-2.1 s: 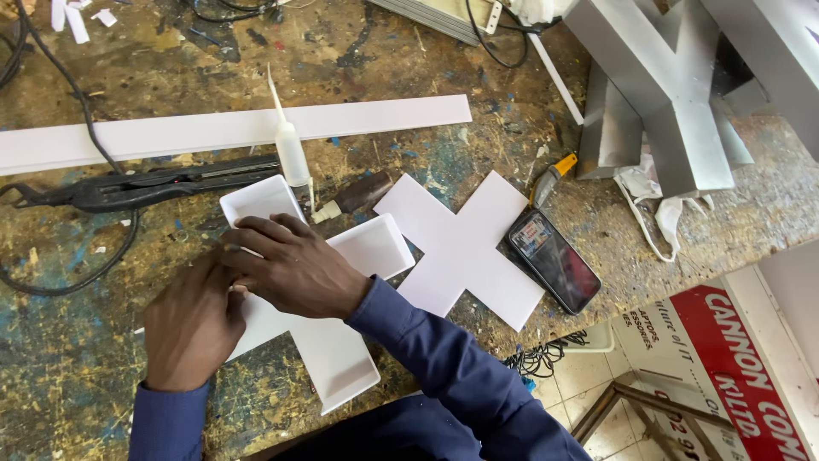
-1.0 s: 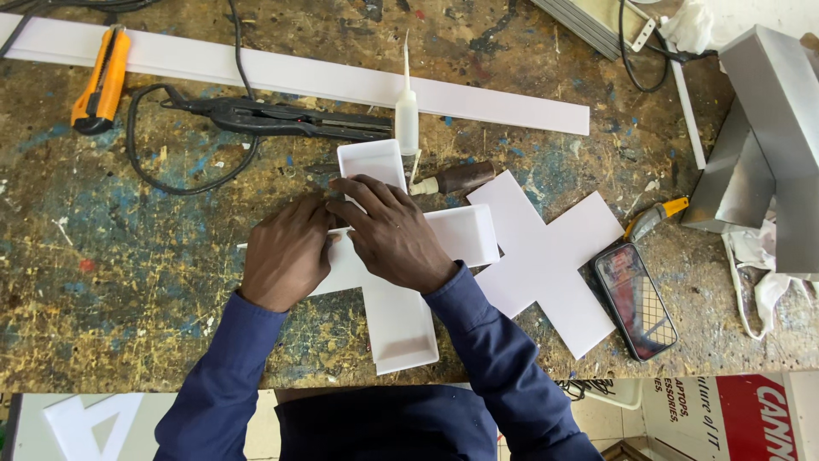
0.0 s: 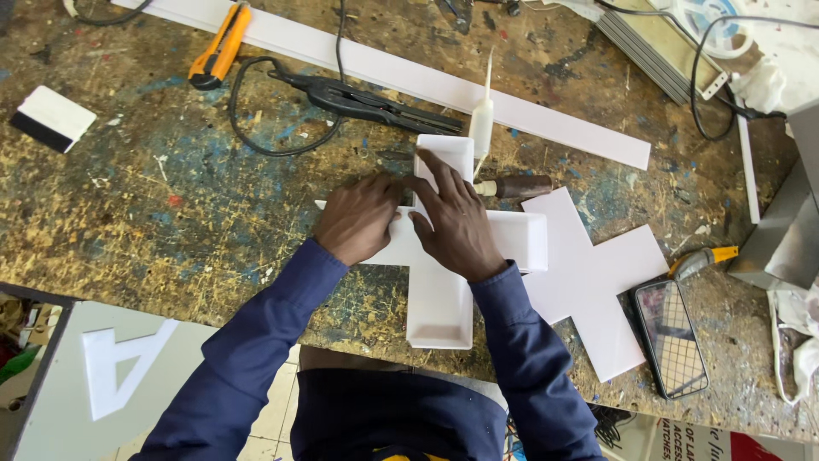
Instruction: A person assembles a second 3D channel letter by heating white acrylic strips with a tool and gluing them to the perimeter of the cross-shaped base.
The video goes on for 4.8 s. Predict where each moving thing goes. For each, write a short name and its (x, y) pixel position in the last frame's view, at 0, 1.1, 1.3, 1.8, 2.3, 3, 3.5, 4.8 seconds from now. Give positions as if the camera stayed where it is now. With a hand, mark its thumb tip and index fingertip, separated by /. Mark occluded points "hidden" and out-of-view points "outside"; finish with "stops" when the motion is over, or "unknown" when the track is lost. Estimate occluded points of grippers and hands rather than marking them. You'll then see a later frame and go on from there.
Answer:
white glue bottle with long nozzle: (481, 124) (481, 124) (481, 124) (481, 124) (506, 99) (499, 210) (499, 247) (456, 241)
left hand: (402, 213)/(397, 198) (380, 203)/(387, 196) (360, 207)/(364, 194) (365, 209)/(365, 198) (365, 211)/(365, 198) (358, 211)/(363, 201) (359, 216)/(357, 209) (361, 218)/(357, 209)
right hand: (417, 215)/(406, 181) (419, 213)/(408, 168) (419, 213)/(409, 169) (457, 166)/(469, 128) (496, 107)/(521, 80) (508, 224)/(517, 197) (492, 254)/(504, 235) (448, 252)/(466, 235)

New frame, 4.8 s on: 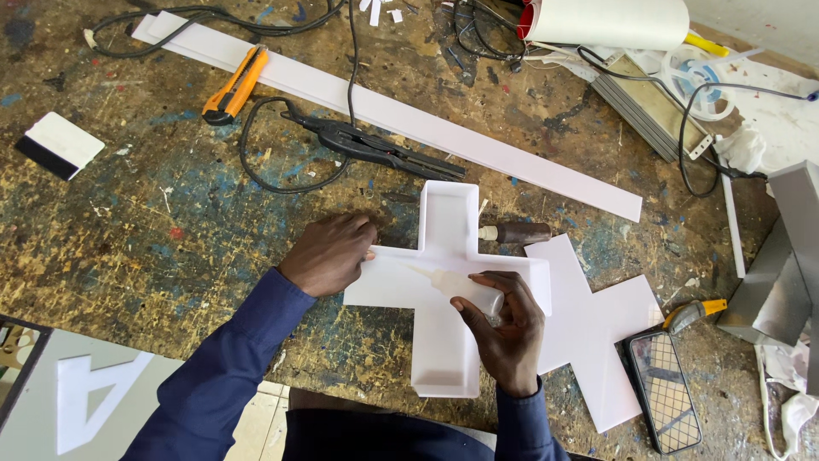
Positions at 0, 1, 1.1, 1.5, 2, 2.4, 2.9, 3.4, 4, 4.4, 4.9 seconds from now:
white glue bottle with long nozzle: (463, 288) (493, 293) (491, 293) (515, 298) (535, 181) (505, 173) stops
small brown spray bottle: (518, 233) (518, 233) (518, 233) (518, 233) (518, 233) (518, 233) (533, 229) (436, 266) (510, 237) (533, 236) (557, 212)
left hand: (366, 257)/(363, 248) (358, 253)/(365, 246) (360, 252)/(365, 246) (365, 257)/(364, 249) (367, 251)/(376, 237) (362, 253)/(372, 237) (358, 247)/(373, 233) (359, 250)/(377, 241) (357, 245)/(373, 237) (356, 251)/(367, 236) (357, 259)/(357, 245)
right hand: (455, 299)/(473, 282) (490, 306)/(509, 286) (483, 305)/(502, 284) (515, 311)/(529, 296) (509, 189)/(531, 167) (510, 207)/(524, 188) (546, 219)/(517, 206) (416, 260)/(435, 282) (496, 222)/(499, 217) (515, 236)/(520, 226) (505, 265)/(512, 253)

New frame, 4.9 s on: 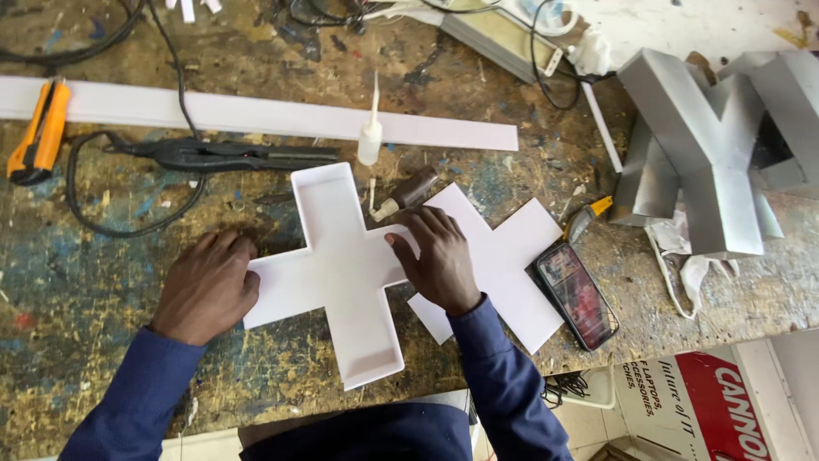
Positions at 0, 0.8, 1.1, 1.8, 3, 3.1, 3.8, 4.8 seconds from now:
left hand: (249, 278)/(245, 264) (259, 270)/(251, 268) (273, 249)/(258, 269) (271, 245)/(268, 261) (271, 248)/(271, 267) (273, 242)/(273, 263) (275, 246)/(274, 231) (274, 253)/(266, 252)
right hand: (388, 236)/(394, 221) (384, 223)/(388, 217) (384, 222)/(389, 216) (380, 212)/(380, 200) (401, 187)/(389, 172) (424, 171)/(396, 161) (488, 161)/(461, 150) (414, 203)/(401, 179)

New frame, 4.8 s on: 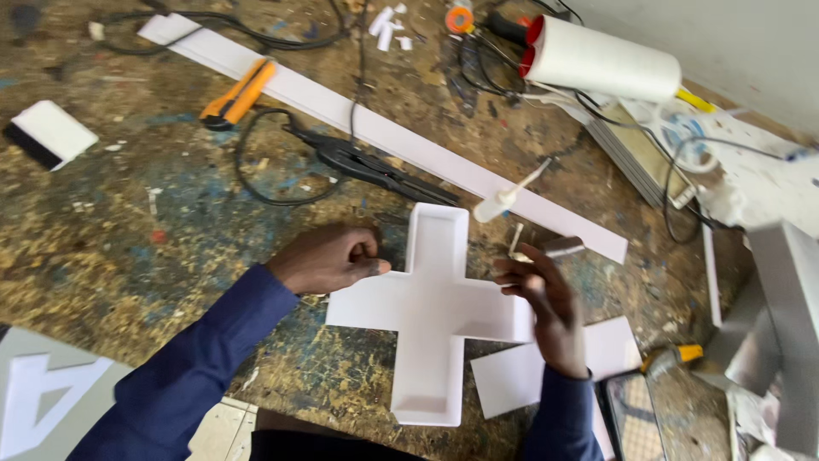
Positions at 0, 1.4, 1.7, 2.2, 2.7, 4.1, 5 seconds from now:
long white acrylic strip with brown paper backing: (399, 141) (399, 141) (399, 141) (399, 141) (397, 135) (454, 97) (495, 135)
left hand: (384, 267)/(371, 261) (365, 258)/(357, 260) (365, 259)/(360, 255) (363, 260)/(356, 249) (330, 202)/(349, 219) (367, 235)/(377, 237) (457, 245)/(459, 249)
right hand: (531, 278)/(519, 248) (510, 273)/(501, 265) (510, 274)/(504, 266) (526, 269)/(514, 263) (608, 260)/(605, 226) (684, 214)/(709, 194) unknown

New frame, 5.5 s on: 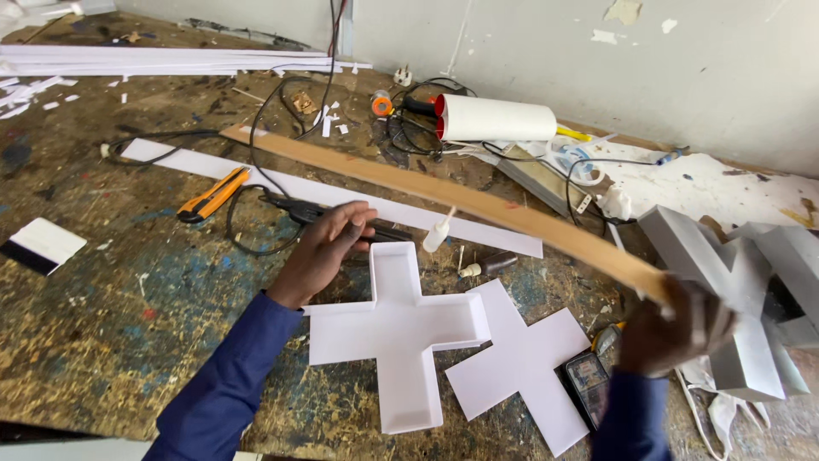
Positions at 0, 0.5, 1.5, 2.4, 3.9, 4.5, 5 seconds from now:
long white acrylic strip with brown paper backing: (450, 196) (401, 210) (340, 234) (490, 227) (222, 238) (235, 252) (238, 256)
left hand: (362, 220)/(373, 205) (384, 199)/(389, 195) (324, 203)/(333, 206) (481, 212)/(488, 211) (447, 346)/(449, 322) (452, 350)/(448, 336) (450, 352)/(448, 336)
right hand: (680, 282)/(670, 275) (581, 350)/(580, 356) (461, 444)/(455, 400) (612, 441)/(628, 413) (445, 348)/(434, 328) (444, 360)/(432, 340) (444, 362)/(432, 346)

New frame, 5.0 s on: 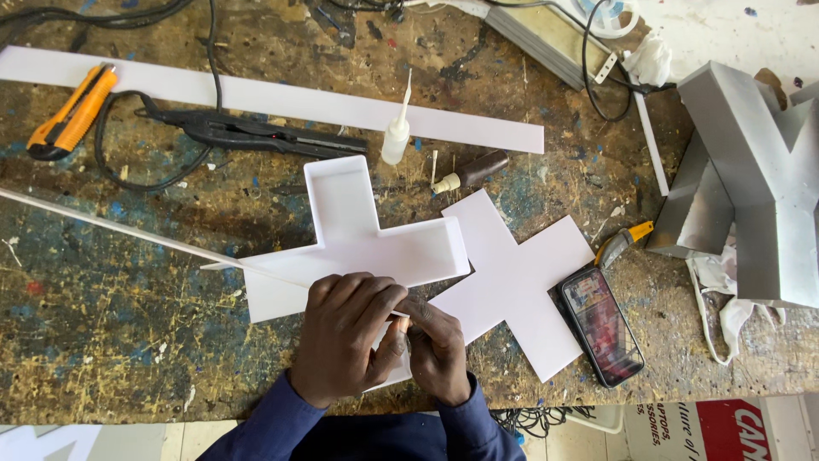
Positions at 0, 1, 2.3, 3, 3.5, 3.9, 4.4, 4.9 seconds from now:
long white acrylic strip with brown paper backing: (90, 218) (116, 223) (126, 229) (130, 230) (112, 229) (109, 229) (96, 222) (85, 223)

